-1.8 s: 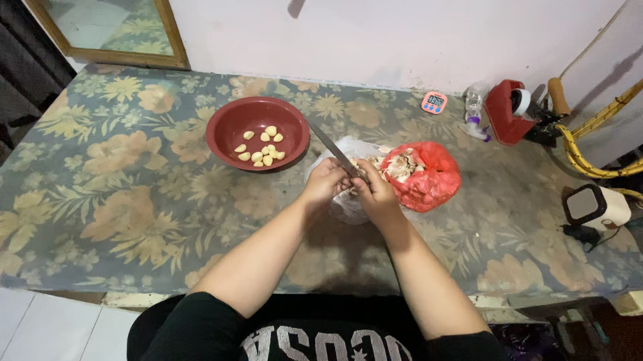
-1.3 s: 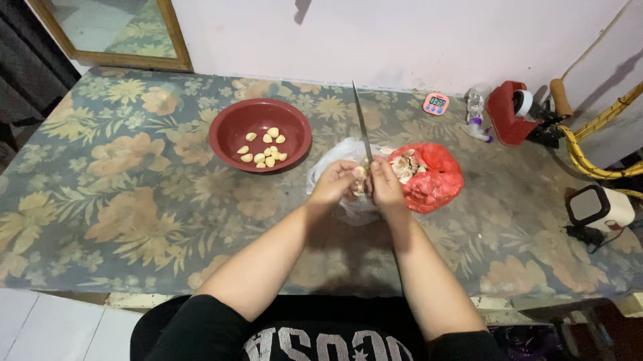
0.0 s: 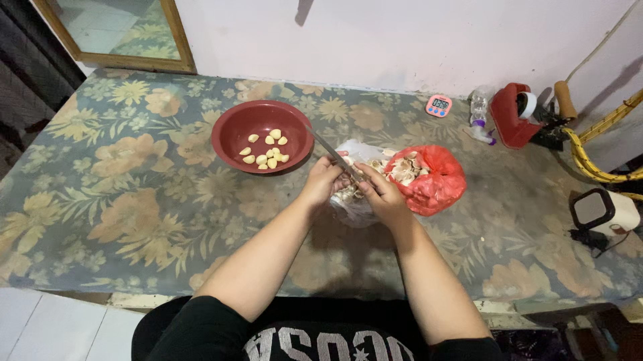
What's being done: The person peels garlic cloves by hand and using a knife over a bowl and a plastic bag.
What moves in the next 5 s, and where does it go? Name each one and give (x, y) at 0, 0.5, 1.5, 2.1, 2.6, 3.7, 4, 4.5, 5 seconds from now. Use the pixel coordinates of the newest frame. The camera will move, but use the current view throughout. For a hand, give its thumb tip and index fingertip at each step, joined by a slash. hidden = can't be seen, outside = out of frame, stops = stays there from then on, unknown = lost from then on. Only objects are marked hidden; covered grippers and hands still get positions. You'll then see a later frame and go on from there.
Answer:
large kitchen knife: (338, 158) (340, 159) (357, 155) (356, 155) (354, 155) (355, 156) (357, 155) (336, 160) (342, 160)
garlic clove: (348, 161) (349, 162) (351, 165) (353, 168) (357, 175) (350, 163) stops
left hand: (342, 164)/(343, 156) (345, 166)/(353, 156) (346, 165)/(352, 161) (352, 169)/(355, 165) (357, 177)/(358, 171) (349, 170)/(350, 156) (352, 169)/(355, 161) (345, 168)/(352, 162) (343, 168)/(345, 154)
right hand: (361, 185)/(358, 166) (361, 184)/(358, 161) (372, 177)/(359, 162) (370, 176)/(361, 164) (370, 177)/(360, 172) (369, 177)/(355, 170) (372, 175)/(357, 172) (359, 184)/(355, 162) (361, 183)/(358, 164)

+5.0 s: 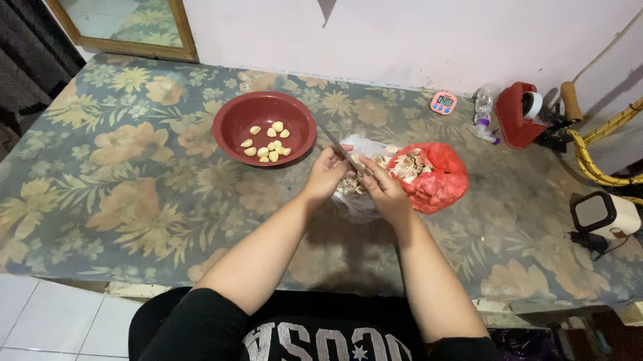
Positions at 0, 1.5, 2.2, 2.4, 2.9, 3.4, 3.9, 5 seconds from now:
large kitchen knife: (346, 155) (342, 156) (344, 153) (361, 150) (351, 154) (366, 151) (358, 152) (365, 148)
left hand: (346, 163)/(348, 149) (353, 173)/(345, 147) (353, 172)/(340, 143) (353, 173)/(342, 145) (349, 169)/(346, 151) (348, 168)/(348, 154) (353, 165)/(345, 164) (352, 167)/(349, 159)
right hand: (365, 179)/(362, 160) (362, 181)/(362, 160) (360, 178)/(361, 160) (370, 169)/(359, 157) (366, 177)/(362, 158) (377, 167)/(366, 175) (370, 171)/(356, 163) (375, 169)/(368, 159)

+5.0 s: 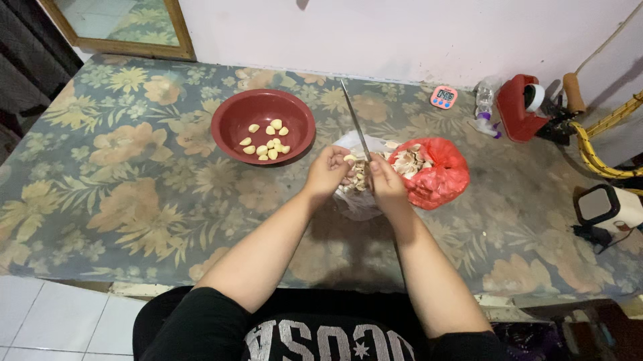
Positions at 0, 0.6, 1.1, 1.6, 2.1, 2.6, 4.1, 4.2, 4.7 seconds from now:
large kitchen knife: (363, 142) (360, 150) (374, 151) (374, 155) (389, 143) (377, 138) (347, 151) stops
garlic clove: (350, 158) (257, 128) stops
garlic clove: hidden hidden hidden hidden (376, 162) (361, 171) (351, 161) stops
left hand: (350, 162)/(347, 154) (266, 127)/(252, 112) (350, 173)/(353, 166) (356, 179)/(360, 172) (347, 169)/(348, 162) (359, 171)/(359, 165) (344, 156)/(346, 159) (345, 158)/(347, 159) (348, 159)/(347, 160)
right hand: (374, 164)/(366, 154) (374, 164)/(373, 186) (373, 173)/(375, 182) (375, 180)/(385, 171) (377, 168)/(384, 167) (361, 173)/(367, 168) (361, 172)/(360, 154) stops

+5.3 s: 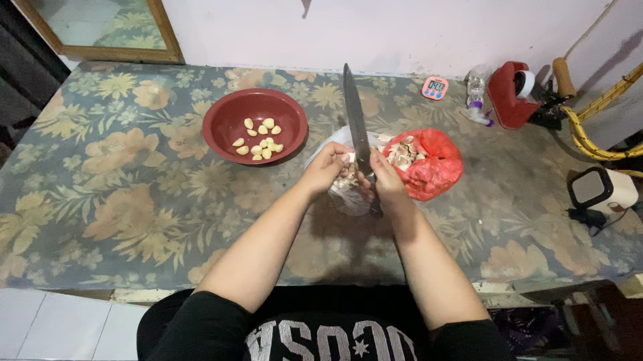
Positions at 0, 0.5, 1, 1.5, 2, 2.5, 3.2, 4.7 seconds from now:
large kitchen knife: (361, 140) (352, 146) (375, 129) (369, 146) (348, 149) (352, 146) (359, 142) (417, 131)
garlic clove: (349, 158) (343, 158) (344, 156) (326, 137) (345, 154) (348, 153) (344, 153) (246, 136)
left hand: (346, 157)/(350, 154) (346, 159)/(342, 151) (351, 168)/(347, 147) (329, 144)/(323, 132) (343, 155)/(345, 145) (344, 156)/(346, 148) (345, 158)/(340, 144) (368, 193)/(375, 178)
right hand: (374, 155)/(359, 157) (367, 157)/(354, 166) (385, 148)/(378, 153) (376, 157)/(380, 153) (364, 166)/(354, 152) (365, 161)/(354, 153) (372, 154)/(357, 160) (437, 136)/(404, 139)

